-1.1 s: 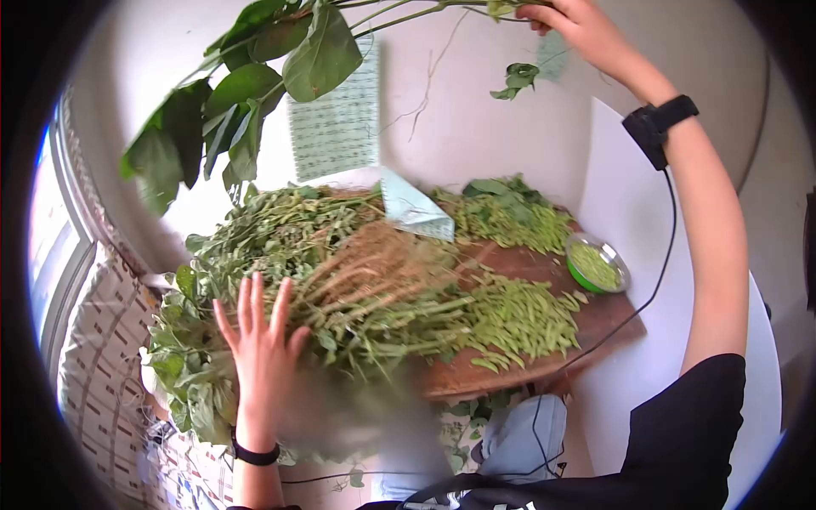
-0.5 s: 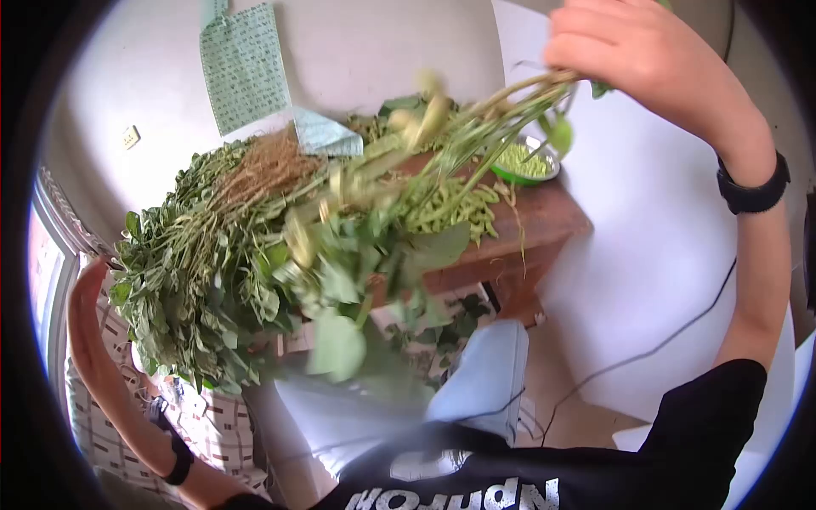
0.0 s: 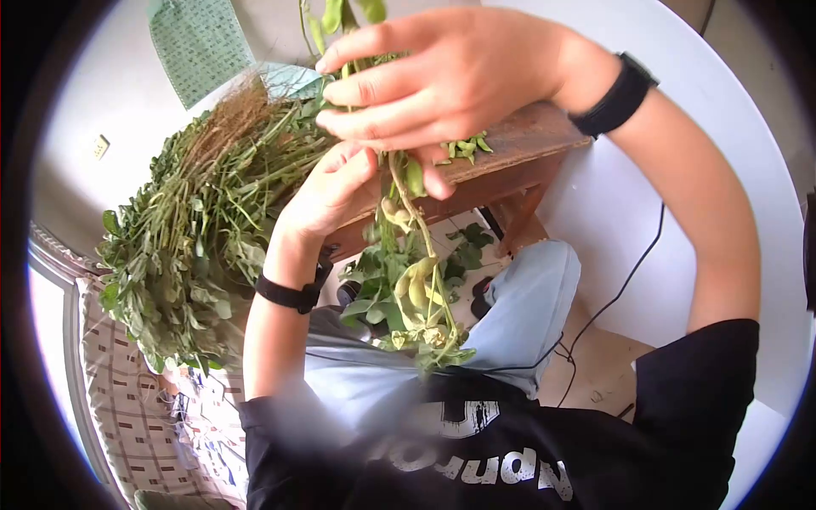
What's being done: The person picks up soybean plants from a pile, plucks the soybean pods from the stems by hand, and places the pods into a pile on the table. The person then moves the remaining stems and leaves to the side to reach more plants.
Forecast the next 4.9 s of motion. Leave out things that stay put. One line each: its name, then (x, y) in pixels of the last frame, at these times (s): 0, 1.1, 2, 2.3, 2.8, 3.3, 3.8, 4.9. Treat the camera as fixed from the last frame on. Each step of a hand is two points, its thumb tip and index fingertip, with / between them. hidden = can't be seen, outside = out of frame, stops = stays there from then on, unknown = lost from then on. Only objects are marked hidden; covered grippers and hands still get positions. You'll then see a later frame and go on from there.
leafy soybean plant with pods: (393, 191) (283, 236) (279, 256) (275, 237) (280, 237) (264, 228) (312, 214) (281, 250)
left hand: (369, 146)/(433, 142) (217, 207)/(234, 207) (226, 223)/(244, 222) (247, 201)/(265, 202) (265, 205)/(285, 207) (256, 201)/(275, 203) (323, 209)/(310, 195) (242, 225)/(264, 213)
right hand: (402, 119)/(373, 125) (432, 240)/(438, 233) (381, 261)/(382, 261) (415, 139)/(434, 109) (350, 252)/(349, 239) (422, 131)/(434, 112) (307, 218)/(324, 196) (337, 276)/(350, 255)

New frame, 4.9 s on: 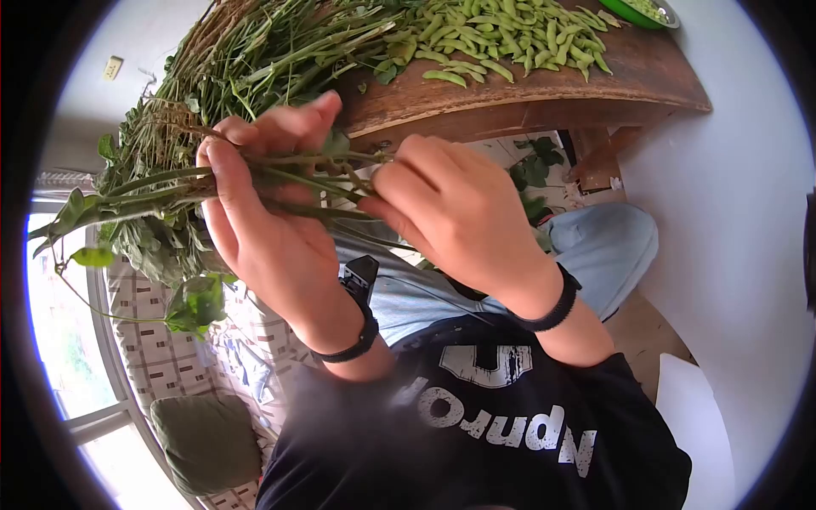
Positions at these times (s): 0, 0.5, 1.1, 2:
leafy soybean plant with pods: (281, 185) (239, 218) (270, 233) (289, 228)
left hand: (209, 153)/(249, 125) (150, 198)/(173, 190) (144, 218)/(163, 219) (155, 207)/(181, 205)

